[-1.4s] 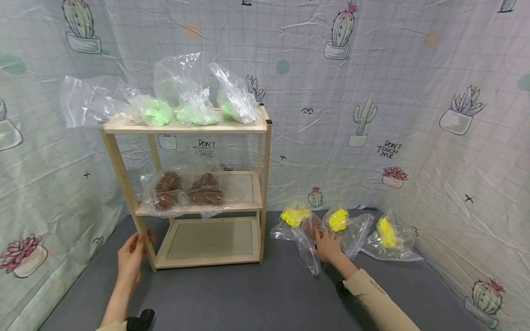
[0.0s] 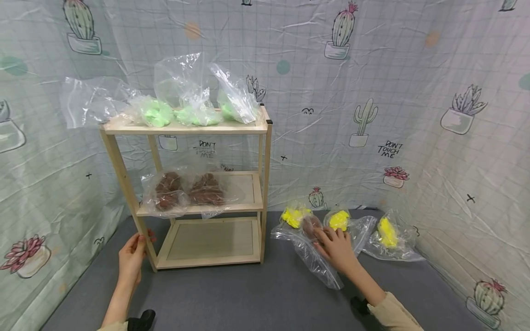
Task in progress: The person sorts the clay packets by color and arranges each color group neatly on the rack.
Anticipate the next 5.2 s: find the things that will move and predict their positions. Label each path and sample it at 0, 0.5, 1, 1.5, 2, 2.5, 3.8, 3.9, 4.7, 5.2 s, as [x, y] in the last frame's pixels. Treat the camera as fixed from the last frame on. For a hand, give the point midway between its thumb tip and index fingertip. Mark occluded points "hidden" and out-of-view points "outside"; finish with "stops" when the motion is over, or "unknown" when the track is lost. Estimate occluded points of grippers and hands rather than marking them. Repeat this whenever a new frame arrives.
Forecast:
brown clay in clear bag: [312, 233] [311, 231] [300, 223] [274, 205] [236, 190] [228, 177] [237, 184] stops
right hand: [312, 238] [310, 239] [301, 232] [277, 219] [230, 202] [221, 183] [227, 207] [227, 208] [220, 199] [224, 205]

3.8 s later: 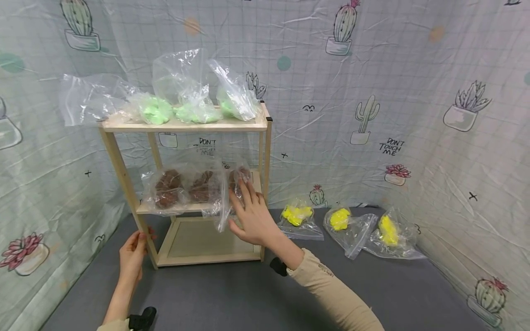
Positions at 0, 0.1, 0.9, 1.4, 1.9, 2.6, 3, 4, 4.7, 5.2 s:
right hand: [227, 205] [227, 207] [220, 198] [224, 204] [241, 225] [297, 238] [326, 234] [331, 221] [329, 229] [327, 239]

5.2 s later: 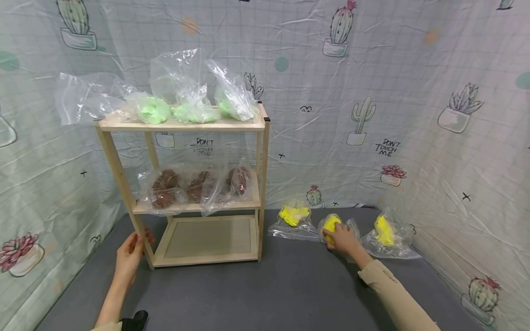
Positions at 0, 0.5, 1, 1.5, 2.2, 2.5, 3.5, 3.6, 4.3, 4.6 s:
yellow clay in clear bag: [332, 225] [332, 233] [331, 241] [322, 248] [292, 259] [276, 263] [215, 240] [215, 240] [225, 232] [224, 232]
right hand: [324, 239] [324, 248] [324, 255] [316, 265] [290, 281] [274, 288] [207, 256] [207, 253] [214, 246] [214, 250]

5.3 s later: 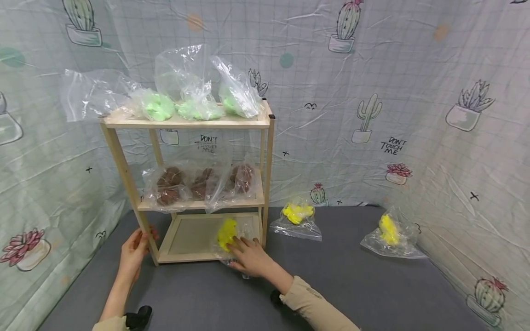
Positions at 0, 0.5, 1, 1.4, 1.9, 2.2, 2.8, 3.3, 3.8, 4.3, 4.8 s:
yellow clay in clear bag: [227, 234] [214, 234] [195, 233] [188, 234] stops
right hand: [225, 256] [208, 257] [185, 257] [180, 257] [191, 256] [209, 256] [255, 257] [300, 248] [310, 231] [305, 219] [301, 221]

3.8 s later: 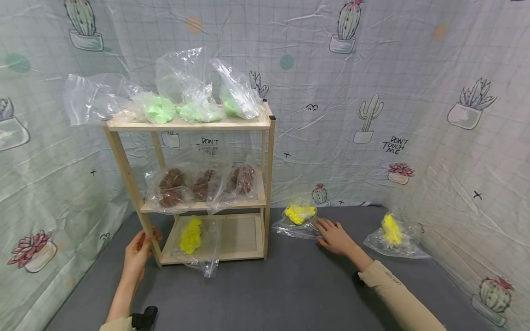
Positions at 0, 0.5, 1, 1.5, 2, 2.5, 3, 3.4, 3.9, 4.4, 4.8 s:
yellow clay in clear bag: [300, 214] [297, 214] [296, 215] [298, 218] [299, 222] [299, 225] [302, 228] [304, 231] [306, 235] [303, 244] [293, 251]
right hand: [312, 231] [307, 219] [303, 221] [301, 229] [300, 231] [300, 232] [304, 234] [306, 237] [311, 242] [307, 253] [297, 261]

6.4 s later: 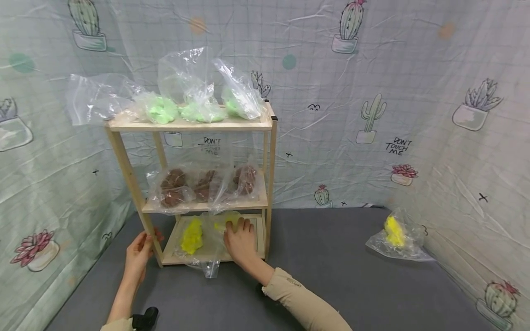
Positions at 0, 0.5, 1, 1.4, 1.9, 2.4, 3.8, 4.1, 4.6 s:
yellow clay in clear bag: [227, 222] [223, 225] [225, 231] stops
right hand: [226, 228] [220, 229] [220, 246] [222, 254] [222, 253] [226, 252] [361, 234] [386, 227] [398, 229]

